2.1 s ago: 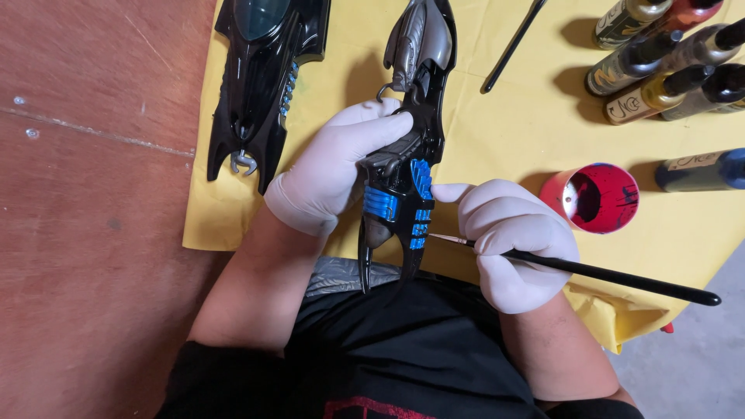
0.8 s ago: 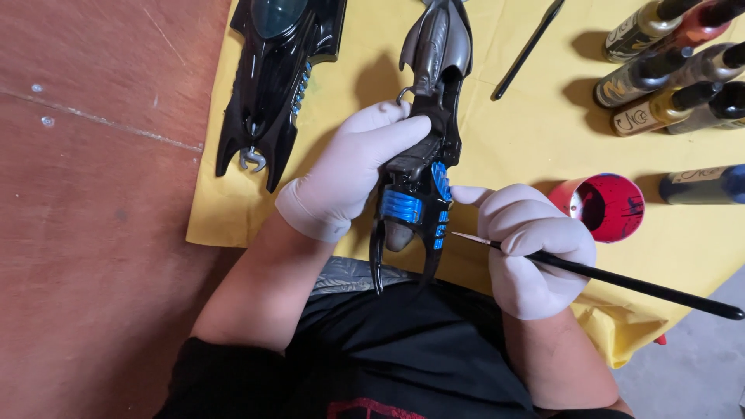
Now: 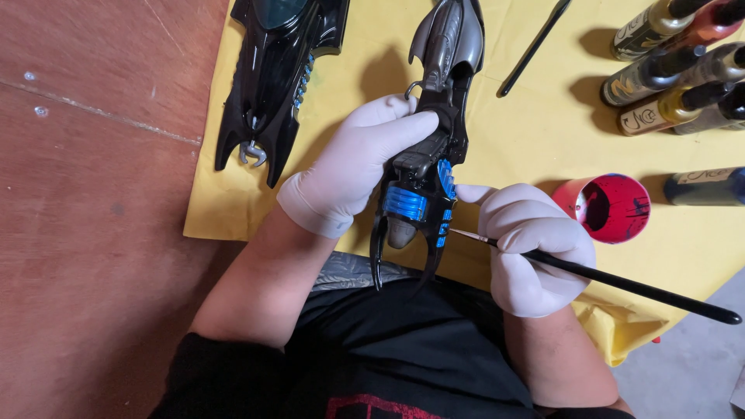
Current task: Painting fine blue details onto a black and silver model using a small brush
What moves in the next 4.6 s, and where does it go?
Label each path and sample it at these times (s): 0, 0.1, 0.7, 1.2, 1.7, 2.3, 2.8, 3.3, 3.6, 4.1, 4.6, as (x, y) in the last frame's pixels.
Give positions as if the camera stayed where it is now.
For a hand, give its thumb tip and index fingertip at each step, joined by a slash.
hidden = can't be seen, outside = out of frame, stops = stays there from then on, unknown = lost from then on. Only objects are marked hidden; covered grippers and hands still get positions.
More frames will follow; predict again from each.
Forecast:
left hand: (441, 118)/(443, 110) (442, 118)/(443, 110) (443, 118)/(444, 110) (444, 117)/(445, 111) (429, 115)/(425, 109) (427, 123)/(427, 116) (421, 127)/(427, 116) (425, 125)/(427, 117) (427, 125)/(430, 114) stops
right hand: (480, 248)/(500, 239) (479, 249)/(498, 239) (483, 247)/(502, 241) (484, 246)/(501, 239) (481, 254)/(494, 247) (490, 263)/(500, 253) (470, 266)/(484, 250) (473, 258)/(481, 244) (476, 259)/(485, 249) (488, 256)/(497, 248) (504, 254)/(514, 246)

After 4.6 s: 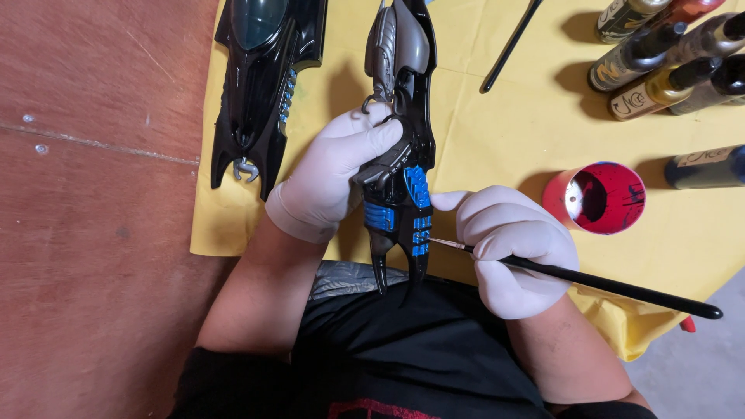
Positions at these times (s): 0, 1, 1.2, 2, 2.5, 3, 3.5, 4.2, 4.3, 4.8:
fine paintbrush with long black handle: (575, 276) (593, 268) (591, 274) (578, 279) (575, 278) (578, 279) (582, 280) (587, 280) (593, 275) (591, 263)
right hand: (485, 255)/(496, 247) (507, 253)/(518, 244) (498, 255)/(513, 245) (483, 254)/(499, 247) (479, 252)/(495, 245) (482, 253)/(497, 245) (480, 253)/(497, 245) (480, 250)/(498, 240) (487, 253)/(502, 242) (480, 258)/(497, 246)

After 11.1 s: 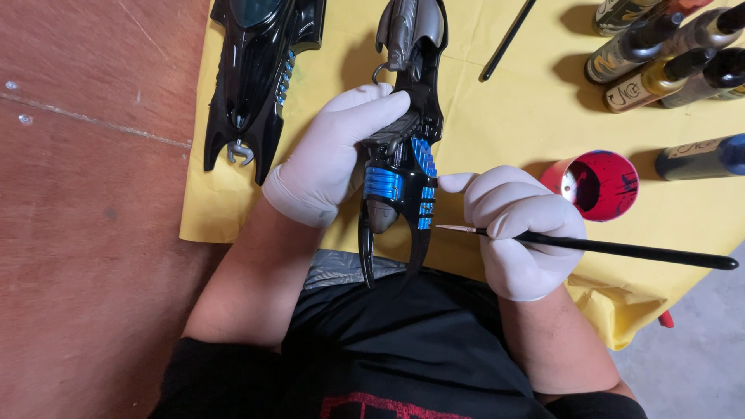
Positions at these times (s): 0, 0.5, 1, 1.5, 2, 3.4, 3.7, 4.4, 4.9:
black and silver model vehicle with blue details: (409, 122) (409, 121) (395, 120) (366, 133) (347, 141) (329, 137) (328, 132) (329, 137) (335, 140)
fine paintbrush with long black handle: hidden hidden (605, 261) (613, 307) (614, 314) (647, 220) (697, 257) (565, 283) (568, 294)
left hand: (411, 98)/(404, 91) (411, 99)/(404, 92) (391, 96)/(399, 104) (362, 106)/(390, 109) (338, 130)/(368, 111) (326, 129)/(340, 120) (323, 132)/(338, 118) (315, 137)/(340, 115) (323, 135)/(346, 119)

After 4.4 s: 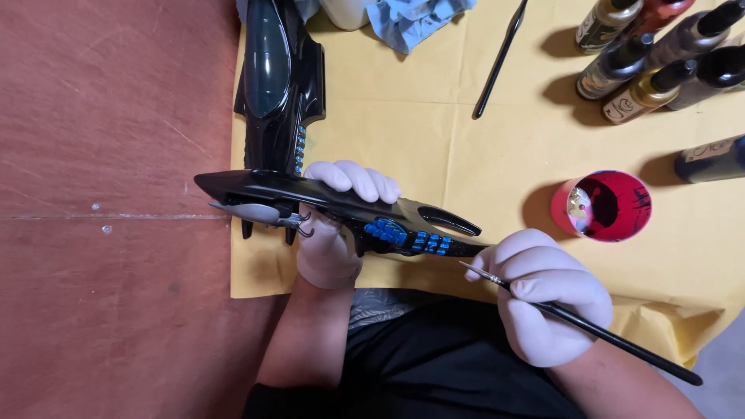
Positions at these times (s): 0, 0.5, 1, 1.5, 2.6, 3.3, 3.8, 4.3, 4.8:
left hand: (324, 215)/(345, 188) (331, 210)/(350, 191) (329, 208)/(350, 188) (342, 209)/(351, 189) (340, 212)/(351, 188) (343, 212)/(351, 189) (342, 209)/(351, 189) (336, 211)/(351, 188) (343, 209)/(351, 188)
right hand: (511, 301)/(517, 294) (509, 288)/(514, 290) (506, 281)/(509, 284) (499, 274)/(504, 280) (495, 275)/(499, 274) stops

